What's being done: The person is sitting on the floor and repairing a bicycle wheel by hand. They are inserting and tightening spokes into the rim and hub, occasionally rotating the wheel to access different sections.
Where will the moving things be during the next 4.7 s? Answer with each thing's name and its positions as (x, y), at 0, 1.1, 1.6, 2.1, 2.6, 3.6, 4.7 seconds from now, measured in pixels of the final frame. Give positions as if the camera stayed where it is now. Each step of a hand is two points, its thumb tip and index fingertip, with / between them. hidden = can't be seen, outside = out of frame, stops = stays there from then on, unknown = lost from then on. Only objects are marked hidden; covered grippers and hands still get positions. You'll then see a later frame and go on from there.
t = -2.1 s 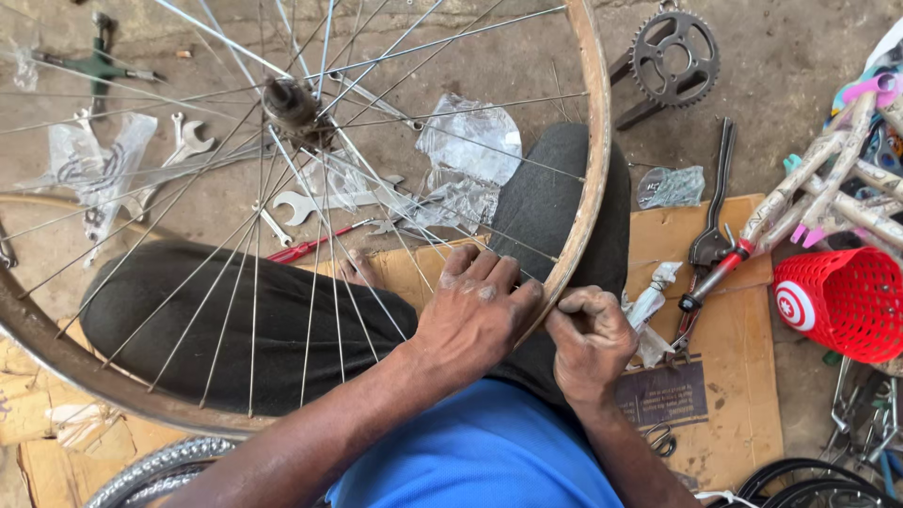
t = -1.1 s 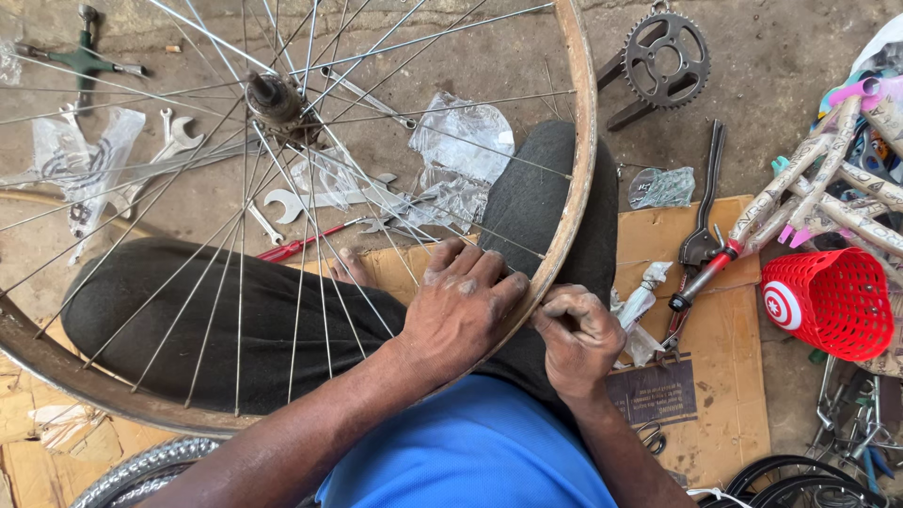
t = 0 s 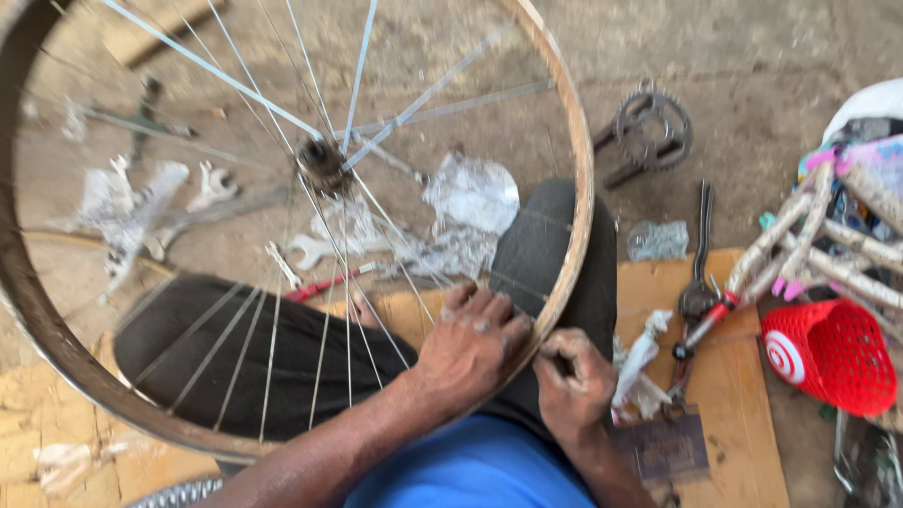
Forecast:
spoked bicycle wheel with rusty rim: (319, 167) (338, 168) (316, 158) (311, 150) (314, 153) (319, 155) (329, 159)
left hand: (521, 346)/(522, 327) (533, 323)/(535, 312) (529, 319)/(525, 303) (523, 317)/(528, 301) (530, 319)/(526, 305) (530, 316)/(531, 284) (544, 312)/(526, 306)
right hand: (536, 348)/(551, 348) (554, 317)/(562, 313) (542, 312)/(559, 306) (545, 313)/(559, 310) (551, 312)/(561, 306) stops

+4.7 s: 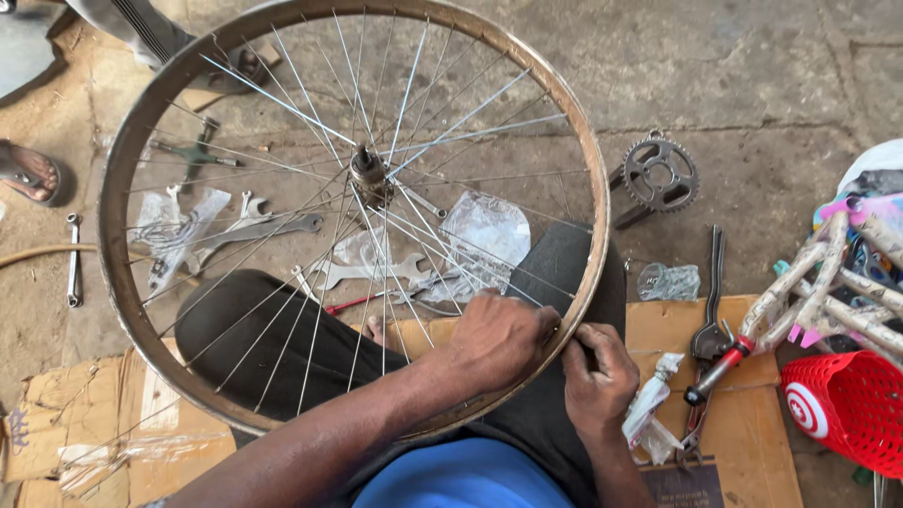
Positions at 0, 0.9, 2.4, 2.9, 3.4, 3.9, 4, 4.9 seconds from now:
spoked bicycle wheel with rusty rim: (370, 183) (370, 183) (368, 186) (361, 183) (364, 169) (360, 170) (360, 170) (390, 37)
left hand: (558, 336)/(541, 330) (560, 333)/(540, 327) (560, 338)/(542, 330) (535, 318)/(533, 308) (338, 147)/(319, 144) (340, 140)/(308, 144) (341, 141)/(309, 146) outside
right hand: (565, 336)/(573, 328) (564, 336)/(574, 328) (562, 339)/(570, 330) (555, 337)/(563, 330) (568, 335)/(571, 326) (557, 334)/(562, 329) (561, 333)/(564, 331) (427, 161)/(402, 127)

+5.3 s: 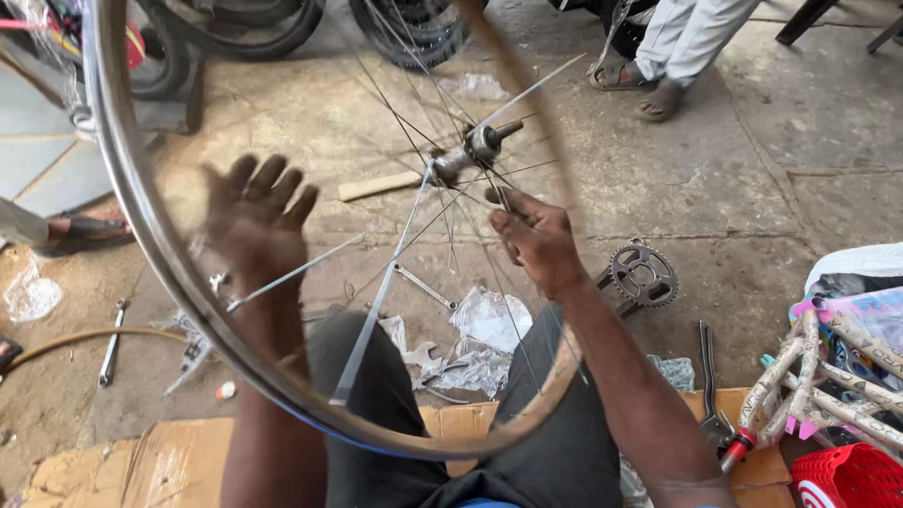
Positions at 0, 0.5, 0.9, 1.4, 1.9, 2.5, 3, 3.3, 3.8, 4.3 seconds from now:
spoked bicycle wheel with rusty rim: (459, 158) (446, 241) (432, 260) (437, 247) (425, 245) (422, 250) (411, 224) stops
left hand: (201, 189)/(255, 170) (178, 260)/(172, 256) (472, 203)/(474, 197) (403, 216)/(371, 213) (406, 263)/(394, 244) (373, 348)/(371, 340) (547, 390)/(547, 376) (465, 407)/(461, 377) (463, 392)/(477, 340) (504, 343)/(494, 330)
right hand: (497, 216)/(490, 198) (482, 279)/(491, 254) (476, 294)/(478, 269) (485, 276)/(486, 257) (471, 257)/(484, 249) (475, 260)/(489, 254) (463, 220)/(467, 218) (461, 223)/(474, 217) (464, 222)/(467, 212) (465, 219)/(465, 209)

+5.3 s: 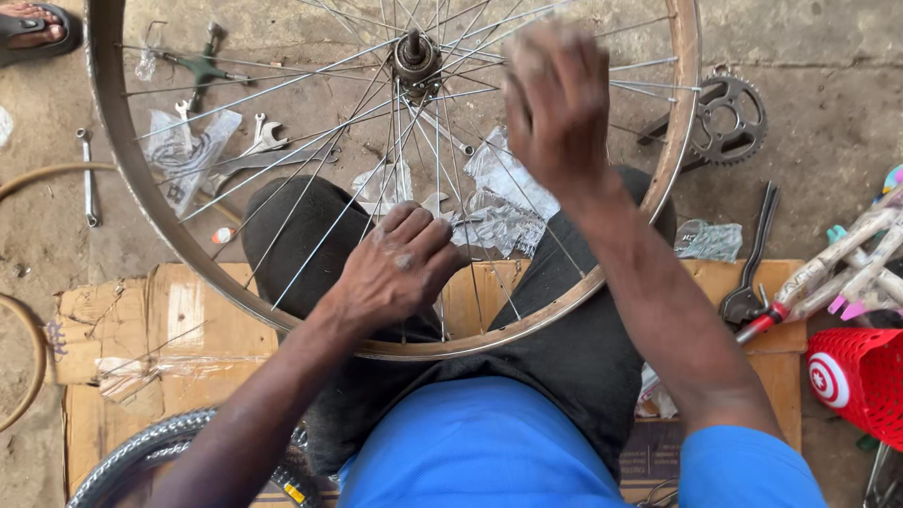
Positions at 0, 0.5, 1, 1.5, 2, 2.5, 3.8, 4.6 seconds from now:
spoked bicycle wheel with rusty rim: (415, 66) (422, 69) (416, 72) (421, 66) (433, 55) (451, 51) (393, 61) (414, 57)
small plastic bag of spoke nipples: (710, 240) (710, 240) (710, 240) (710, 240) (710, 240) (710, 240) (723, 238) (701, 212)
left hand: (456, 260)/(459, 250) (425, 255)/(460, 216) (429, 248)/(454, 228) (443, 237)/(448, 222) (498, 272)/(527, 229) (543, 293)/(535, 253) (537, 300)/(533, 284) (559, 279)/(553, 267)
right hand: (515, 81)/(521, 60) (492, 272)/(499, 229) (475, 248)/(484, 188) (479, 244)/(462, 234) (531, 263)/(522, 255) (578, 264)/(586, 257) (682, 242)/(683, 239) (704, 241)/(705, 234)

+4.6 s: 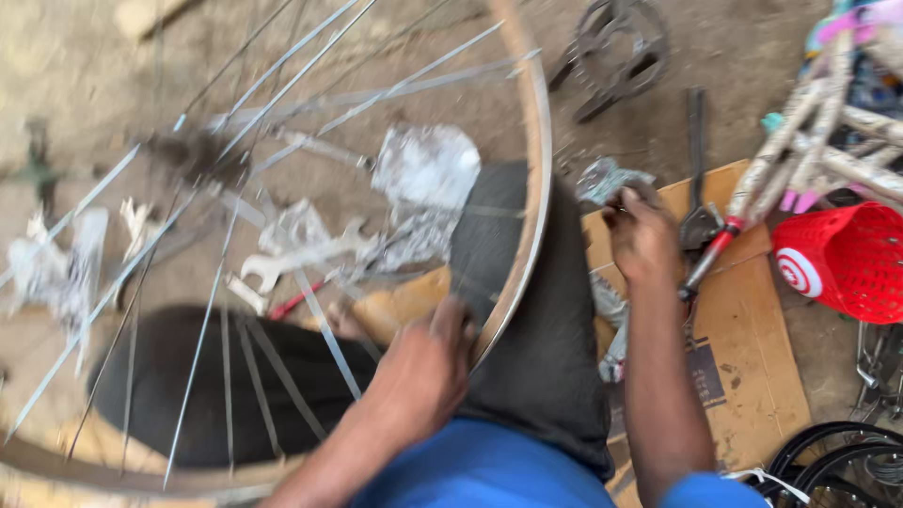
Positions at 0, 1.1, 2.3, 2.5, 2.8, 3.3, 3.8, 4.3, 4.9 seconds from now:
spoked bicycle wheel with rusty rim: (198, 158) (196, 137) (193, 147) (200, 145) (198, 141) (194, 149) (205, 149) (199, 143) (223, 161)
small plastic bag of spoke nipples: (610, 182) (605, 201) stops
handful of small metal spoke nipples: hidden hidden (525, 336) (528, 337) (634, 244) hidden hidden hidden hidden
left hand: (468, 331)/(461, 317) (458, 330)/(453, 339) (475, 332)/(455, 324) (480, 329)/(458, 324) (483, 320)/(460, 321) (484, 314)/(458, 326) (477, 323)/(459, 318) (475, 311)/(451, 316) (459, 376)/(434, 375)
right hand: (629, 197)/(629, 188) (487, 351)/(500, 353) (487, 339)/(490, 303) (494, 343)/(494, 300) (652, 244)/(646, 222) (623, 207)/(619, 185) (508, 130)/(492, 135) (461, 160)/(457, 156) (458, 270)/(462, 254)

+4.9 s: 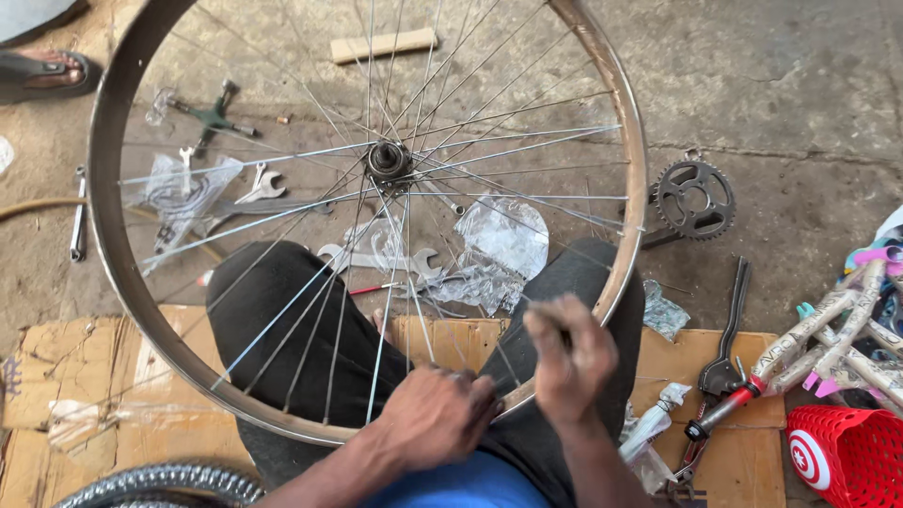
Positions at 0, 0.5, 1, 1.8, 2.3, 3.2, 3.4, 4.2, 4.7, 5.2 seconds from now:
spoked bicycle wheel with rusty rim: (388, 167) (391, 182) (388, 178) (382, 172) (381, 174) (381, 179) (381, 176) (370, 167) (405, 146) (405, 146)
left hand: (497, 409)/(473, 401) (490, 214)/(493, 232) (464, 168)/(464, 201) (457, 188)/(460, 185) (462, 182)/(465, 182) (432, 161)/(457, 170) (465, 191)/(466, 171) (453, 181)/(450, 188) (478, 180)/(472, 166) (450, 227)/(461, 212)
right hand: (537, 315)/(545, 304) (538, 329)/(548, 326) (541, 322)/(551, 321) (544, 325)/(556, 325) (543, 326)/(556, 326) (546, 326)/(555, 325) (549, 329)/(561, 330) (533, 147)/(550, 147) (516, 265)/(542, 265) (604, 305)/(607, 300)

